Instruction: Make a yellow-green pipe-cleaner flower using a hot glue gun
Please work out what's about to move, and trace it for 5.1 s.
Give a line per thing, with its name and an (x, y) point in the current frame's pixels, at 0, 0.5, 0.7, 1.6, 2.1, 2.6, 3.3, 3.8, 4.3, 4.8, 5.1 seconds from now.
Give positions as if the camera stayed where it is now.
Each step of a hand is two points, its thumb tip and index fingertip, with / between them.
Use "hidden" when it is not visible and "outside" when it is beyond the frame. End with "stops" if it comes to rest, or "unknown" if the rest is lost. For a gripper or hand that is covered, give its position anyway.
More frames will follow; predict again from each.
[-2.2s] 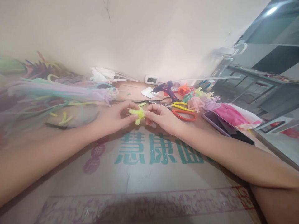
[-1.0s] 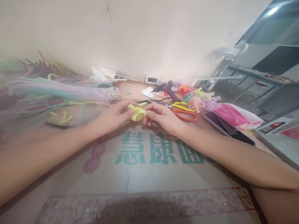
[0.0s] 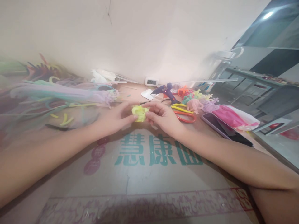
left hand: (138, 116)/(141, 104) (139, 117)/(140, 106) (138, 118)/(141, 105) (136, 111)/(137, 99) (140, 117)/(134, 103) (140, 122)/(136, 107) (139, 113)/(143, 106) (138, 115)/(140, 108) (139, 111)/(142, 108) stops
right hand: (144, 113)/(142, 107) (143, 113)/(142, 111) (143, 113)/(143, 112) (140, 117)/(139, 120) (143, 115)/(143, 111) (141, 116)/(138, 118) (147, 109)/(145, 112) (145, 112)/(142, 114) stops

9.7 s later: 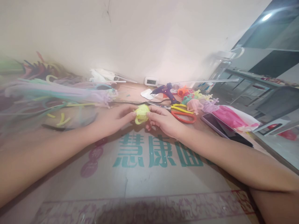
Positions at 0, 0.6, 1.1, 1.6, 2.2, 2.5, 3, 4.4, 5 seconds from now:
yellow-green pipe-cleaner flower: (142, 113) (142, 113) (140, 113) (138, 110) (137, 109) (136, 109) (136, 112) (136, 106) (137, 108)
left hand: (139, 113)/(142, 110) (139, 113)/(141, 109) (138, 108)/(140, 112) (138, 116)/(137, 99) (137, 118)/(135, 98) (139, 118)/(136, 102) (139, 120)/(140, 105) (135, 111)/(133, 101) (137, 116)/(135, 101)
right hand: (143, 115)/(142, 115) (143, 114)/(142, 116) (143, 112)/(146, 117) (141, 117)/(143, 115) (139, 120)/(141, 119) (138, 121)/(140, 119) (141, 115)/(144, 108) (145, 114)/(143, 103) (142, 115)/(143, 119)

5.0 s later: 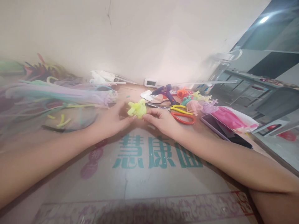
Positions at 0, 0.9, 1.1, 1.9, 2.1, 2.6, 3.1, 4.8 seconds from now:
right hand: (142, 116)/(143, 120) (144, 120)/(145, 116) (147, 121)/(146, 116) (149, 122)/(146, 115) (149, 121)/(147, 115) (150, 120)/(146, 115) (148, 120)/(146, 115) (148, 120)/(146, 112)

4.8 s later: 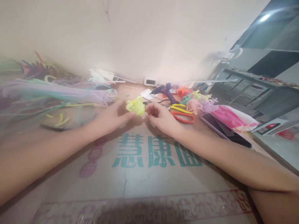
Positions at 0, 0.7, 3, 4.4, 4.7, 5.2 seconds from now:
yellow-green pipe-cleaner flower: (136, 106) (136, 106) (138, 111) (138, 113) stops
left hand: (136, 112)/(133, 103) (135, 114)/(133, 102) (134, 110)/(129, 112) (137, 116)/(137, 118) (138, 116)/(140, 118) (138, 117)/(141, 119)
right hand: (147, 119)/(145, 111) (152, 120)/(146, 110) (140, 114)/(145, 118) (142, 113)/(143, 112) (142, 113)/(142, 111) (141, 116)/(142, 112)

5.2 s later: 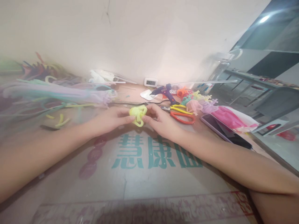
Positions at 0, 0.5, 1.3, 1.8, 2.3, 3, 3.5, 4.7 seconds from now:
left hand: (138, 118)/(141, 120) (138, 115)/(135, 121) (137, 118)/(135, 122) (132, 116)/(127, 125) (137, 117)/(130, 125) (137, 119)/(132, 125) (137, 118)/(134, 123) (138, 119)/(131, 119)

